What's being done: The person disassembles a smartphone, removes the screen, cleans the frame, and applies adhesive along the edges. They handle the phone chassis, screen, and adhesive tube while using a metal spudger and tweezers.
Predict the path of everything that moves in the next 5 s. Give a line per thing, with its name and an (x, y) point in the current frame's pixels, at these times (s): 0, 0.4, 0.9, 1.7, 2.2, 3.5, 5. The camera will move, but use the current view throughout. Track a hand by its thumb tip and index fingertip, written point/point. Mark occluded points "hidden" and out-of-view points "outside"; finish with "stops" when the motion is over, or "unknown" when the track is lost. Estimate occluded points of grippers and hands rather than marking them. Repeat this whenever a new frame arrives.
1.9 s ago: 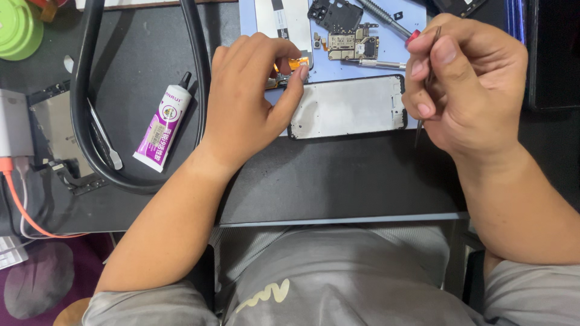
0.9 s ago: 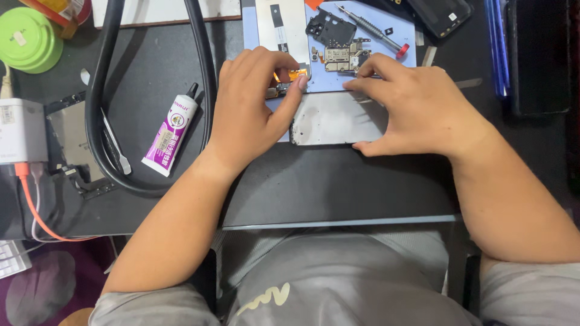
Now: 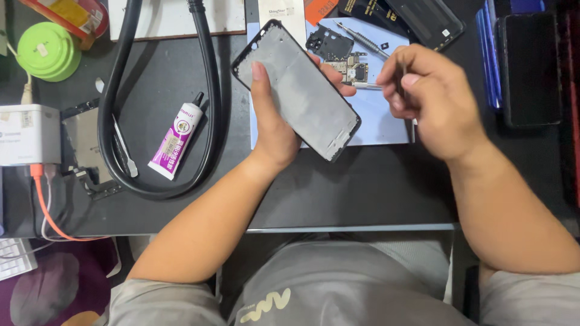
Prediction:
phone chassis with battery: (296, 91) (305, 89) (332, 108) (334, 109) (341, 112) (342, 115) (339, 131)
metal tweezers: (406, 95) (412, 93) (374, 93) (371, 93) (371, 91) (372, 92) (408, 75)
left hand: (249, 66)/(316, 63) (252, 64)/(325, 57) (299, 106)/(352, 89) (309, 110)/(353, 87) (325, 118)/(352, 88) (330, 126)/(352, 88) (288, 64)/(381, 105)
right hand: (403, 81)/(382, 84) (397, 76)/(386, 66) (358, 89)/(361, 83) (356, 88)/(359, 85) (359, 87)/(366, 94) (358, 85)/(366, 87) (397, 67)/(400, 59)

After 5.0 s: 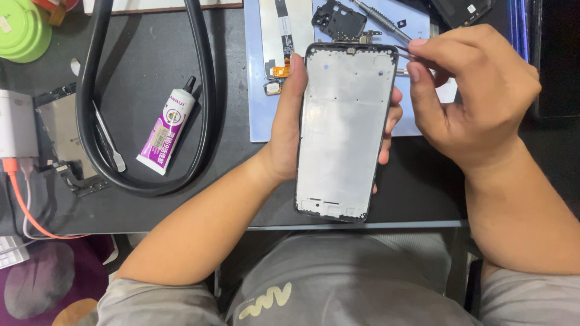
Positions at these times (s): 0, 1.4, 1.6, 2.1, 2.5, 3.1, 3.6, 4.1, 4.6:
metal tweezers: (430, 65) (433, 69) (430, 72) (422, 75) (424, 76) (426, 79) (423, 81) stops
left hand: (285, 52)/(395, 101) (300, 70)/(394, 81) (297, 63)/(392, 81) (304, 64)/(387, 89) (301, 65)/(390, 88) (303, 66)/(392, 89) (304, 71)/(390, 91) (305, 67)/(390, 95) (304, 66)/(387, 94)
right hand: (417, 55)/(422, 45) (417, 54)/(415, 49) (407, 56)/(412, 52) (407, 62)/(407, 57) (406, 64)/(408, 63) (407, 65)/(409, 63) (411, 70)/(410, 68) (409, 70)/(413, 66) (404, 67)/(408, 63)

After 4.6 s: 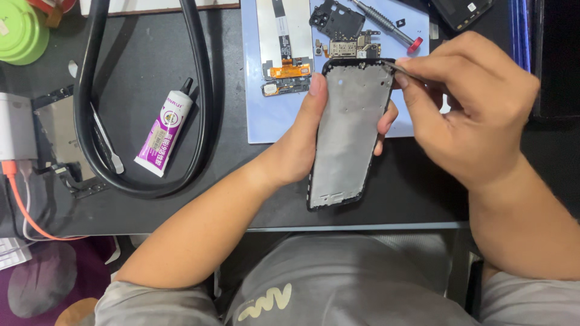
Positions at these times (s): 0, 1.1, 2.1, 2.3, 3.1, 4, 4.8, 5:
phone chassis with battery: (349, 132) (355, 137) (355, 135) (358, 138) (362, 141) (357, 144) (361, 146) (363, 148)
metal tweezers: (424, 82) (417, 89) (464, 75) (404, 89) (403, 83) (405, 85) (397, 88) (400, 90)
left hand: (306, 67)/(389, 96) (334, 65)/(403, 103) (334, 63)/(410, 98) (340, 67)/(405, 105) (332, 72)/(399, 107) (336, 73)/(401, 110) (331, 78)/(397, 116) (336, 83)/(398, 125)
right hand: (407, 69)/(411, 65) (396, 69)/(409, 65) (436, 65)/(443, 59) (397, 84)/(397, 72) (398, 79)/(400, 72) (389, 79)/(395, 73) (389, 83)/(391, 74) (390, 82)/(389, 76)

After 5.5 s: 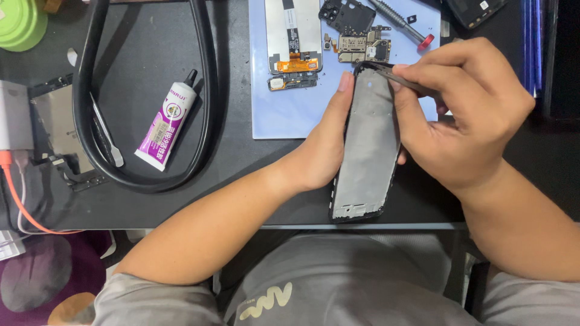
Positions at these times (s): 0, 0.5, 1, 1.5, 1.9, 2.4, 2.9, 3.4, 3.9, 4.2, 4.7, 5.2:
phone chassis with battery: (370, 142) (370, 143) (374, 142) (373, 144) (373, 144) (373, 144) (360, 124) (323, 135) (337, 146) (308, 89) (307, 88) (312, 82)
metal tweezers: (415, 86) (411, 92) (482, 63) (487, 69) (484, 68) (485, 69) (497, 60) (498, 51) (465, 58) (521, 18) (510, 99) (494, 117)
left hand: (342, 74)/(408, 118) (344, 74)/(410, 114) (345, 57)/(426, 105) (351, 58)/(422, 112) (351, 57)/(428, 111) (350, 57)/(426, 111) (336, 46)/(422, 88) (366, 146)/(376, 125) (359, 162)/(389, 140) (307, 54)/(308, 33) (291, 54)/(307, 34) (307, 77)/(302, 36)
right hand: (404, 76)/(408, 71) (404, 82)/(411, 73) (463, 57)/(487, 41) (463, 65)/(491, 43) (460, 66)/(488, 42) (460, 67)/(485, 43) (471, 56)/(499, 34) (472, 37)/(472, 24) (455, 62)/(451, 32) (507, 30)/outside (508, 59)/(522, 31) (507, 42)/(520, 30)

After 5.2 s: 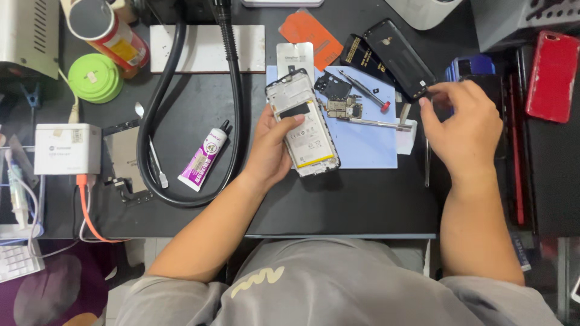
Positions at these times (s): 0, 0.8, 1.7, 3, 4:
phone chassis with battery: (303, 123) (303, 120) (300, 120) (302, 124) (322, 149)
flat metal blade: (404, 115) (404, 121) (408, 119) (414, 100) (343, 138)
left hand: (299, 119)/(297, 95) (299, 118)/(297, 93) (298, 118)/(297, 95) (300, 121)/(299, 97) (336, 155)/(338, 139)
right hand: (424, 103)/(431, 96) (413, 123)/(409, 110) (426, 112)/(414, 101) (436, 88)/(447, 80) (352, 140)/(351, 120)

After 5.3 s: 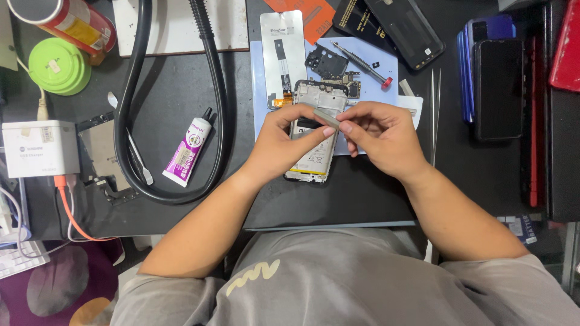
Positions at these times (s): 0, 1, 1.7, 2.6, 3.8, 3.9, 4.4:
flat metal blade: (328, 119) (326, 119) (359, 129) (362, 107) (334, 112) stops
left hand: (329, 132)/(328, 125) (322, 128)/(322, 125) (322, 127)/(322, 126) (320, 126)/(322, 126) (326, 142)/(331, 108) stops
right hand: (344, 127)/(339, 120) (343, 136)/(337, 123) (372, 114)/(371, 108) (363, 109)/(364, 98) (342, 120)/(338, 106) stops

